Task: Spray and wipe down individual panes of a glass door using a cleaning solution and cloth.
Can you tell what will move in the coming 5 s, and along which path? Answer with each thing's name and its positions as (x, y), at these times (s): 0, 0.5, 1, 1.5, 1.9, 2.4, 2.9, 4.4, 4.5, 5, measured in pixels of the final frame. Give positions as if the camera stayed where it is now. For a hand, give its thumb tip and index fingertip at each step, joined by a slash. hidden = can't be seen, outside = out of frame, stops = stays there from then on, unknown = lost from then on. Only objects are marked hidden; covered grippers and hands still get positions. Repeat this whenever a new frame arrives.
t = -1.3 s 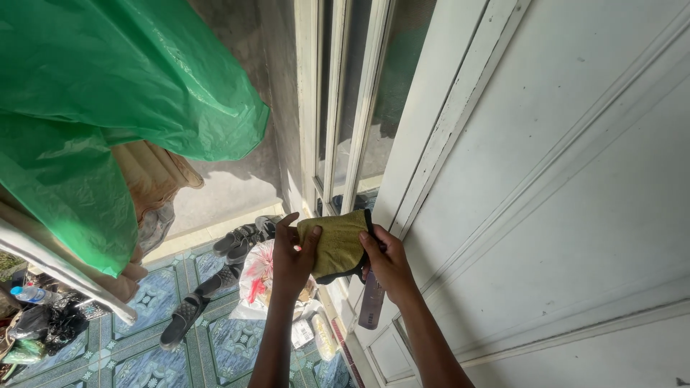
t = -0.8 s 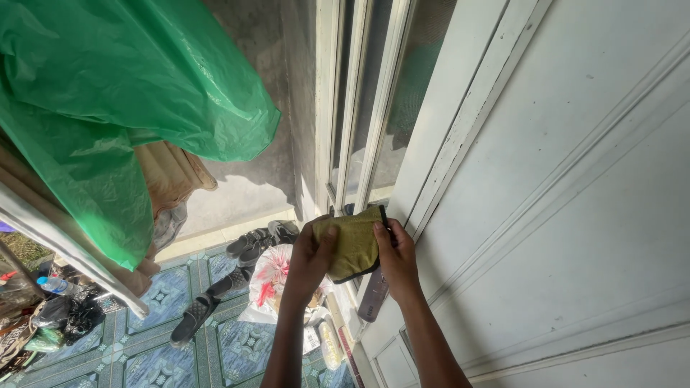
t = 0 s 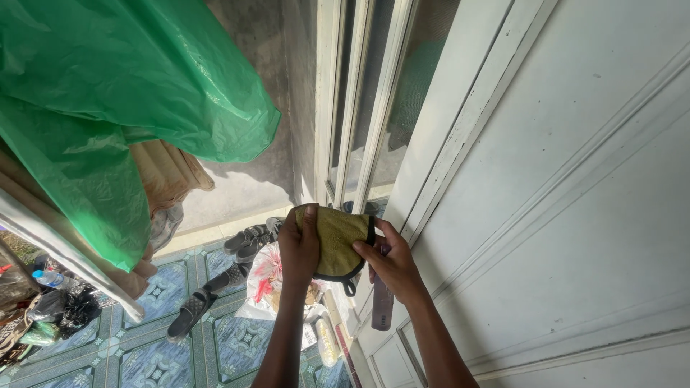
yellow-green cloth with black trim: (337, 244) (329, 260) (337, 288) (352, 285) (331, 252) (338, 173) outside outside outside outside
translucent purple spray bottle: (383, 297) (374, 306) (382, 330) (386, 337) (355, 304) (350, 198) (388, 105) outside outside (369, 6)
left hand: (311, 210)/(321, 214) (316, 241)/(309, 225) (320, 273)/(316, 261) (329, 263)/(333, 257) (313, 243)/(313, 239) (331, 164)/(334, 168) outside outside outside outside
right hand: (356, 243)/(362, 223) (349, 257)/(350, 254) (358, 281)/(355, 280) (370, 283)/(368, 283) (353, 251)/(351, 253) (341, 184)/(368, 164) (373, 41)/(390, 4) outside outside outside

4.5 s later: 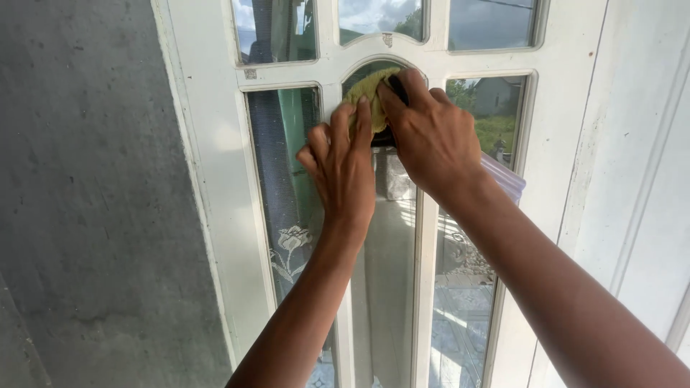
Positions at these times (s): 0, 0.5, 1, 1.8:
yellow-green cloth with black trim: (372, 101) (388, 206) (386, 343) outside
translucent purple spray bottle: (498, 176) (499, 276) hidden hidden
left hand: (357, 145)/(363, 101) (378, 227)/(380, 200) (374, 360)/(378, 339) outside
right hand: (405, 120)/(388, 88) (401, 222)/(410, 206) (399, 360)/(400, 344) outside

